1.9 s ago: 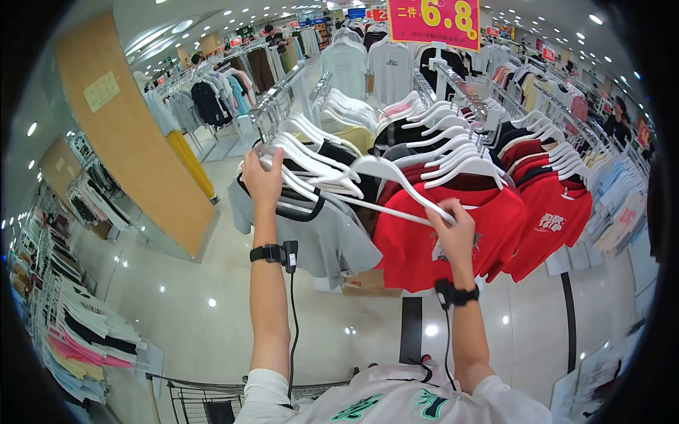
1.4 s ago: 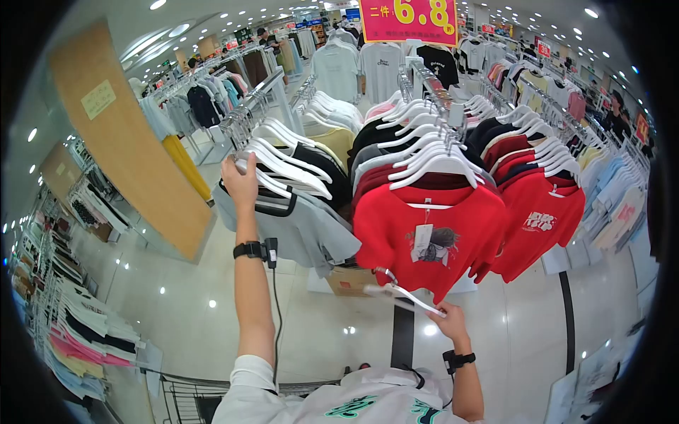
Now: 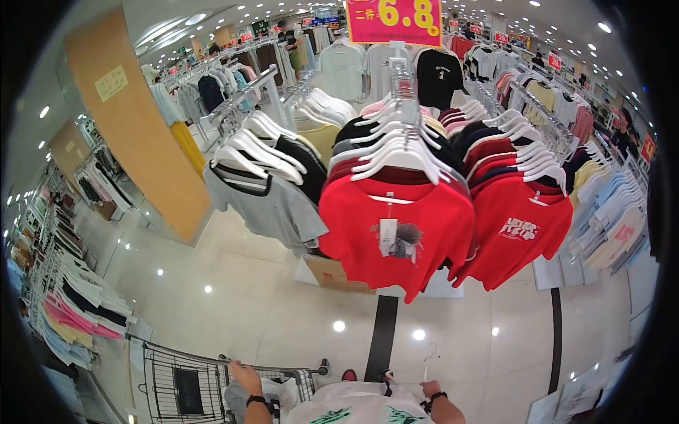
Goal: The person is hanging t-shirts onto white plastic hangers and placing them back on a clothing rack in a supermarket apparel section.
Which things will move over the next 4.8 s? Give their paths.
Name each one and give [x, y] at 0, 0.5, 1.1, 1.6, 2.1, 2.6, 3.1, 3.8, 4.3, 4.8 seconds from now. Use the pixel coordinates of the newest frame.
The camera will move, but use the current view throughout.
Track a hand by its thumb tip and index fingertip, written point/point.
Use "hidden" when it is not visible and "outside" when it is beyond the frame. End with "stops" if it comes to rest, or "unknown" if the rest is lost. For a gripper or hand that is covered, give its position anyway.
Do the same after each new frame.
white plastic hanger: [426, 371] [385, 366] [402, 374] [392, 369] [381, 356] [424, 371] [416, 366] [427, 370] [430, 370] [426, 363]
plain grey t-shirt: [240, 403] [245, 403] [251, 405] [250, 399] [245, 402] [249, 407] [267, 384] [386, 385] [410, 372] [411, 370]
left hand: [247, 366]/[240, 361] [290, 395]/[280, 394] [283, 396]/[271, 397] [284, 399]/[276, 399] [278, 403]/[270, 405] [220, 391]/[221, 393] [231, 374]/[229, 368] [363, 361]/[360, 359] [384, 355]/[379, 356] [392, 355]/[389, 353]
right hand: [418, 384]/[419, 385] [394, 375]/[403, 376] [407, 376]/[418, 377] [394, 369]/[405, 368] [389, 363]/[399, 366] [420, 382]/[422, 384] [418, 378]/[423, 383] [428, 380]/[431, 385] [430, 381]/[432, 386] [426, 374]/[428, 380]

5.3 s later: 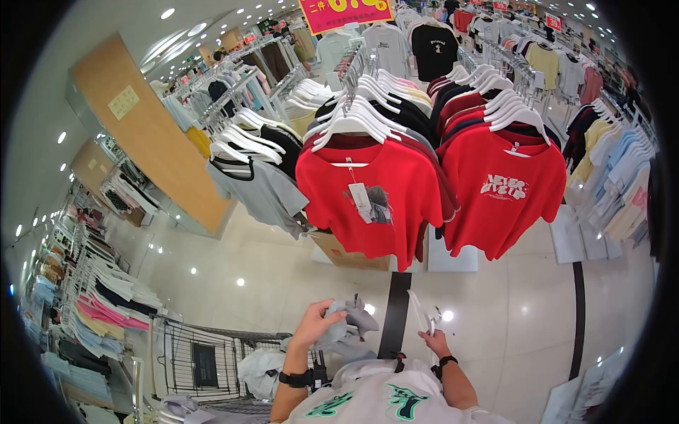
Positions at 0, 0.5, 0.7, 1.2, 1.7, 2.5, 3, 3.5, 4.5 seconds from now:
white plastic hanger: [423, 317] [436, 325] [423, 322] [374, 300] [382, 297] [413, 288] [391, 295] [372, 307] [396, 295]
plain grey t-shirt: [346, 326] [341, 326] [345, 327] [357, 341] [371, 339] [383, 324] [381, 324] [387, 337] [370, 321]
left hand: [344, 311]/[344, 309] [342, 313]/[342, 312] [352, 311]/[354, 312] [379, 325]/[379, 328] [368, 321]/[363, 324] [360, 319]/[356, 319] [358, 313]/[353, 316] [381, 329]/[380, 319] [341, 317]/[343, 310]
right hand: [420, 332]/[426, 339] [431, 332]/[437, 344] [428, 330]/[434, 342] [387, 323]/[386, 312] [393, 317]/[391, 315] [420, 306]/[423, 307] [403, 311]/[406, 312] [388, 318]/[395, 319] [406, 314]/[405, 304]

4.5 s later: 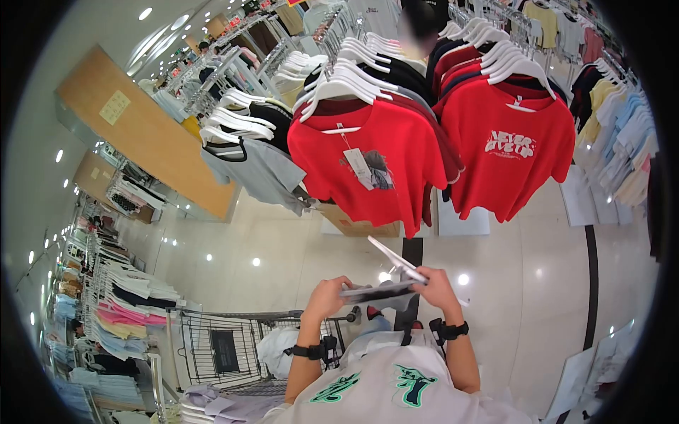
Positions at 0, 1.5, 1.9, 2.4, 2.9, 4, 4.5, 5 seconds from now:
white plastic hanger: [403, 266] [398, 260] [387, 265] [383, 283] [425, 263] [376, 281] [377, 274] [386, 275]
plain grey t-shirt: [378, 296] [363, 293] [373, 296] [360, 298] [353, 297] [359, 291] stops
left hand: [348, 293]/[350, 285] [342, 267]/[337, 271] [352, 271]/[354, 268] [321, 267]/[324, 267] [308, 272]/[311, 273] [294, 266]/[295, 263] [291, 262]/[290, 260] [288, 262]/[292, 262]
right hand: [414, 286]/[413, 275] [427, 260]/[417, 274] [425, 258]/[407, 279] [409, 277]/[399, 293] [454, 259]/[433, 278] [391, 273]/[393, 284] [389, 267]/[392, 279] [402, 262]/[402, 279]

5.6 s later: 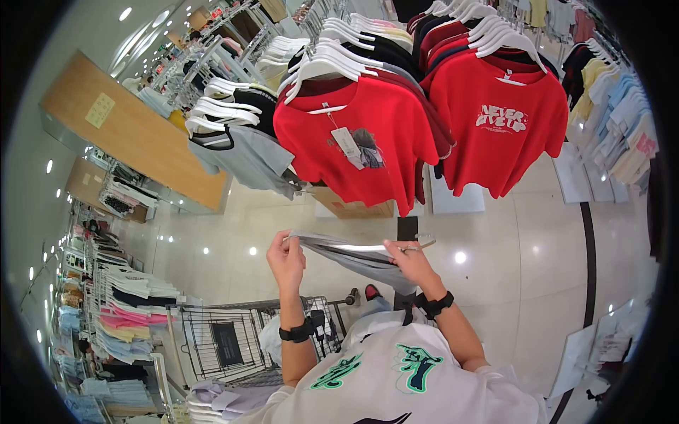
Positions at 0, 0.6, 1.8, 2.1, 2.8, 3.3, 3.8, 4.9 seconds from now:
white plastic hanger: [373, 249] [382, 242] [363, 247] [356, 258] [376, 251] [336, 233] [301, 209] [186, 130]
plain grey t-shirt: [355, 261] [343, 260] [316, 252] [325, 254] [364, 265] [327, 270] [301, 235] [195, 165]
left hand: [294, 233]/[297, 232] [274, 229]/[278, 229] [259, 221]/[263, 220] [257, 227]/[259, 226] [357, 258]/[350, 251] [308, 244]/[301, 240] [279, 220]/[275, 217] [194, 122]/[193, 122]
right hand: [387, 241]/[388, 252] [402, 230]/[396, 246] [388, 237]/[375, 252] [369, 250]/[377, 256] [403, 247]/[401, 239] [376, 250]/[380, 239] [331, 216]/[336, 212] [207, 132]/[218, 129]

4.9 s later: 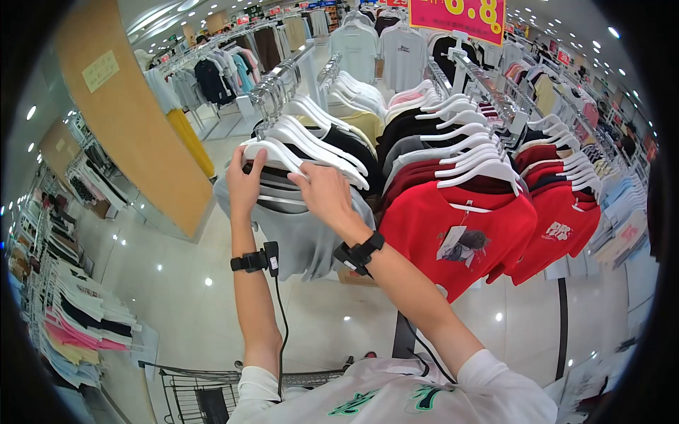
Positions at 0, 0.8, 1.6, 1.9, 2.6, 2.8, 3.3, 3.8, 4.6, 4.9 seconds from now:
white plastic hanger: [274, 161] [281, 161] [276, 183] [273, 174] [262, 168] stops
plain grey t-shirt: [297, 233] [307, 218] [304, 235] [303, 232] [295, 223] stops
white plastic hanger: hidden [302, 140] [300, 142] [310, 126] [427, 297] [442, 323] [427, 313] [408, 322] [375, 290] [370, 296]
left hand: [264, 147]/[255, 145] [285, 136]/[255, 127] [290, 138]/[259, 125] [291, 136]/[261, 124] [269, 204]/[245, 197] [310, 331]/[296, 318] [319, 374]/[309, 378] [337, 377]/[330, 381] [286, 363]/[289, 369] [287, 360]/[290, 367]
right hand: [292, 173]/[305, 174] [316, 160]/[320, 156] [329, 166]/[332, 159] [362, 157]/[365, 151] [445, 318]/[449, 318] [458, 336]/[461, 339] [445, 321]/[450, 326] [428, 325]/[433, 329] [398, 298]/[407, 307] [388, 306]/[394, 311]

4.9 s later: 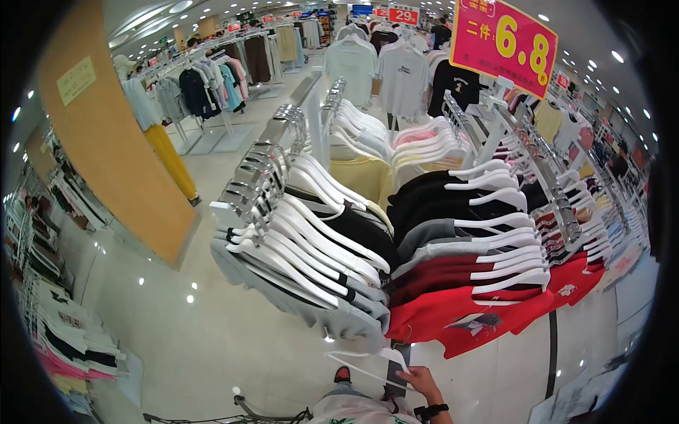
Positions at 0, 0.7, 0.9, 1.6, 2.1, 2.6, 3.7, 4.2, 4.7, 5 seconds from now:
white plastic hanger: [380, 363] [376, 376] [379, 378] [369, 362] [372, 365] [366, 380] [466, 369] [474, 350] [502, 343] [502, 346]
white t-shirt: hidden outside outside outside outside outside [455, 403] [492, 384] [523, 370] [521, 379]
left hand: [296, 423]/outside outside outside outside outside outside [457, 401]/[447, 408] [500, 371]/[500, 369] [516, 354]/[517, 352] [514, 356]/[515, 352]
right hand: [398, 371]/[402, 372] [399, 384]/[405, 386] [395, 390]/[400, 391] [394, 362]/[409, 361] [391, 361]/[402, 358] [390, 377]/[396, 373] [480, 383]/[474, 385] [482, 382]/[479, 381] [495, 384]/[503, 366] [498, 379]/[498, 371]

